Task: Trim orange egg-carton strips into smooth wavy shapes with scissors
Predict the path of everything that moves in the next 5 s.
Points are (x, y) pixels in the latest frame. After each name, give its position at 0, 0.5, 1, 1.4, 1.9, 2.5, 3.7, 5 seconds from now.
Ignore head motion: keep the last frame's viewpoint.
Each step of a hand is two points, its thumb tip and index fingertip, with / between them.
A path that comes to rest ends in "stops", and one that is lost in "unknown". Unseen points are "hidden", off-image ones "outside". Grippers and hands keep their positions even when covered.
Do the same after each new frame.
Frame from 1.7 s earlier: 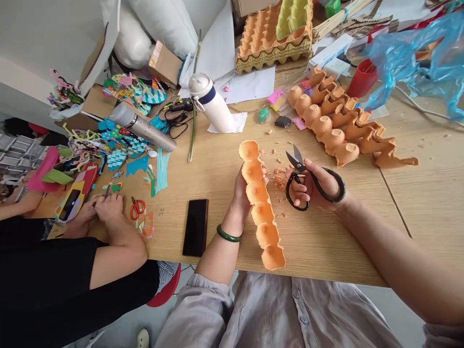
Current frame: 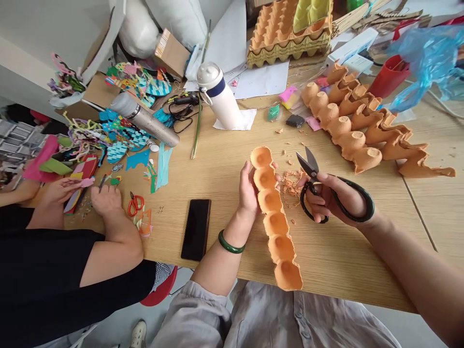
orange six-cup egg-carton strip: (273, 215) (278, 216) (283, 222) (288, 227) (288, 229) (288, 231) (273, 234) (270, 234)
black-handled scissors: (323, 187) (328, 188) (306, 186) (295, 193) (296, 194) (296, 193) (316, 177) hidden
right hand: (313, 174)/(307, 187) (303, 190)/(311, 176) (300, 195)/(296, 175) (295, 203)/(286, 180) (297, 201)/(287, 178) (296, 202)/(289, 180) (314, 181)/(309, 166) unknown

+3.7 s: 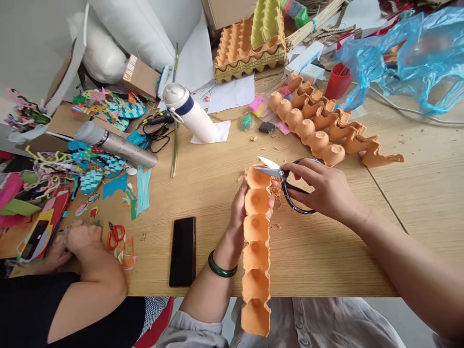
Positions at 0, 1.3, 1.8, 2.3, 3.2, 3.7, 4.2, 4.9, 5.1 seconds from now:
orange six-cup egg-carton strip: (257, 243) (254, 243) (254, 245) (254, 246) (247, 228) (237, 208) (240, 202) (253, 189) (246, 185)
black-handled scissors: (289, 179) hidden (303, 185) (301, 186) (299, 171) (281, 197) (276, 209) (285, 191) (289, 187)
left hand: (247, 173)/(274, 183) (248, 175)/(274, 184) (254, 175)/(281, 187) (254, 176)/(278, 189) (230, 170)/(247, 166) (188, 172)/(215, 159) (187, 178)/(204, 164) (246, 177)/(253, 172) (241, 178)/(244, 169)

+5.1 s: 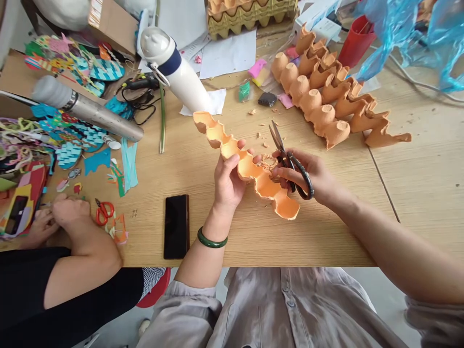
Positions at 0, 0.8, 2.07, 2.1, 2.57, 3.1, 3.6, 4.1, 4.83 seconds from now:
orange six-cup egg-carton strip: (243, 161) (198, 158) (198, 158) (198, 158) (202, 156) (212, 156) (215, 157) (201, 157) (198, 159)
black-handled scissors: (289, 164) (277, 189) (281, 175) (281, 175) (273, 198) (270, 203) (269, 203) (274, 184) (285, 172)
left hand: (237, 153)/(241, 143) (191, 157)/(190, 135) (190, 157)/(190, 140) (190, 157)/(190, 141) (195, 151)/(198, 141) (208, 151)/(211, 145) (210, 150)/(215, 143) (191, 148)/(199, 145) (189, 147)/(189, 149)
right hand: (272, 173)/(270, 159) (272, 193)/(267, 179) (272, 178)/(275, 162) (272, 178)/(275, 162) (268, 201)/(258, 183) (266, 207)/(255, 190) (269, 202)/(254, 190) (265, 195)/(267, 174) (268, 177)/(274, 163)

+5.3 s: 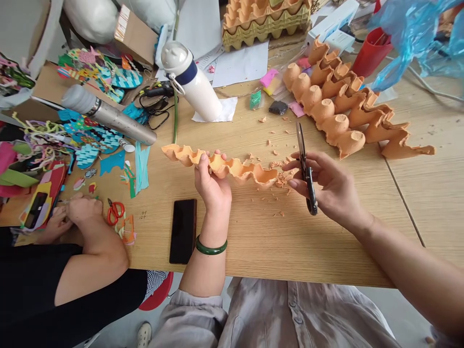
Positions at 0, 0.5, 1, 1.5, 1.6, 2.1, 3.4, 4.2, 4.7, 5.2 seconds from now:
orange six-cup egg-carton strip: (220, 164) (228, 164) (232, 154) (229, 160) (224, 160) (222, 161) (225, 166) (219, 160) (227, 153) (241, 151)
black-handled scissors: (306, 174) (314, 169) (310, 172) (305, 175) (306, 177) (296, 192) (304, 175) (309, 179) (318, 169) (331, 159)
left hand: (205, 152)/(208, 156) (206, 154)/(216, 152) (233, 157)/(234, 149) (240, 157)/(233, 153) (232, 155)/(226, 151) (228, 155)/(222, 151) (224, 154)/(220, 157) (239, 158)/(220, 159) (240, 162)/(226, 157) (252, 161)/(237, 161)
right hand: (285, 185)/(290, 159) (291, 177)/(298, 158) (293, 176)/(291, 161) (284, 183)/(287, 169) (288, 183)/(287, 181) (286, 198)/(278, 201) (291, 166)/(295, 184) (287, 182)/(284, 169) (301, 164)/(298, 160) (312, 155)/(313, 147)

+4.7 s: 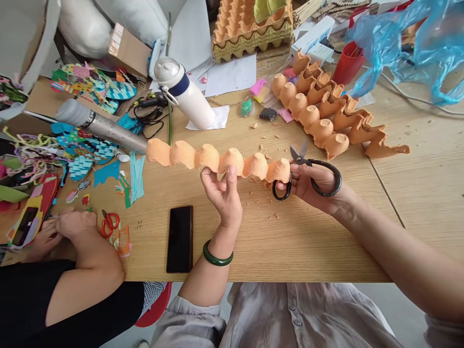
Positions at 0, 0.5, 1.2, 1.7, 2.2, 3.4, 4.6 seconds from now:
orange six-cup egg-carton strip: (220, 159) (233, 157) (254, 165) (248, 186) (241, 189) (235, 218) (228, 223)
black-handled scissors: (306, 170) (317, 161) (335, 151) (323, 152) (309, 178) (296, 189) (293, 196)
left hand: (233, 167)/(219, 163) (243, 166)/(230, 166) (259, 177)/(237, 155) (258, 189)/(248, 163) (249, 200)/(235, 168) (242, 225)/(229, 194) (231, 226)/(223, 201)
right hand: (290, 167)/(287, 163) (299, 157)/(300, 151) (319, 143)/(315, 138) (318, 139)/(303, 142) (310, 155)/(280, 174) (279, 201)/(276, 180) (278, 208)/(283, 201)

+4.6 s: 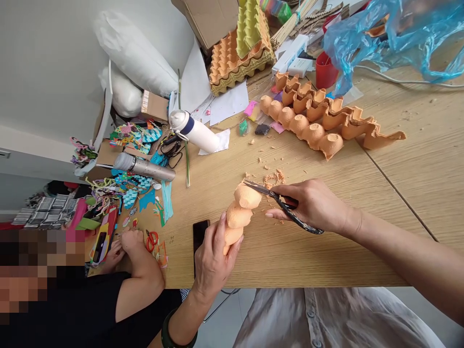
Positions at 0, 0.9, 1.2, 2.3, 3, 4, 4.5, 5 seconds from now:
orange six-cup egg-carton strip: (233, 232) (238, 231) (240, 231) (251, 245) (236, 243) (240, 256) (238, 257) (235, 251)
black-handled scissors: (282, 202) (284, 200) (284, 201) (286, 201) (279, 192) stops
left hand: (239, 235)/(225, 214) (247, 234)/(232, 210) (249, 234)/(234, 210) (262, 236)/(245, 210) (250, 221)/(242, 205) (249, 222)/(254, 229) (250, 220)/(257, 230) (245, 212)/(254, 220)
right hand: (264, 215)/(279, 207) (269, 179)/(267, 204) (268, 180)/(266, 204) (269, 175)/(271, 203) (271, 195)/(274, 183) (271, 194)/(273, 182) (276, 193)/(272, 182) (276, 192)/(276, 185)

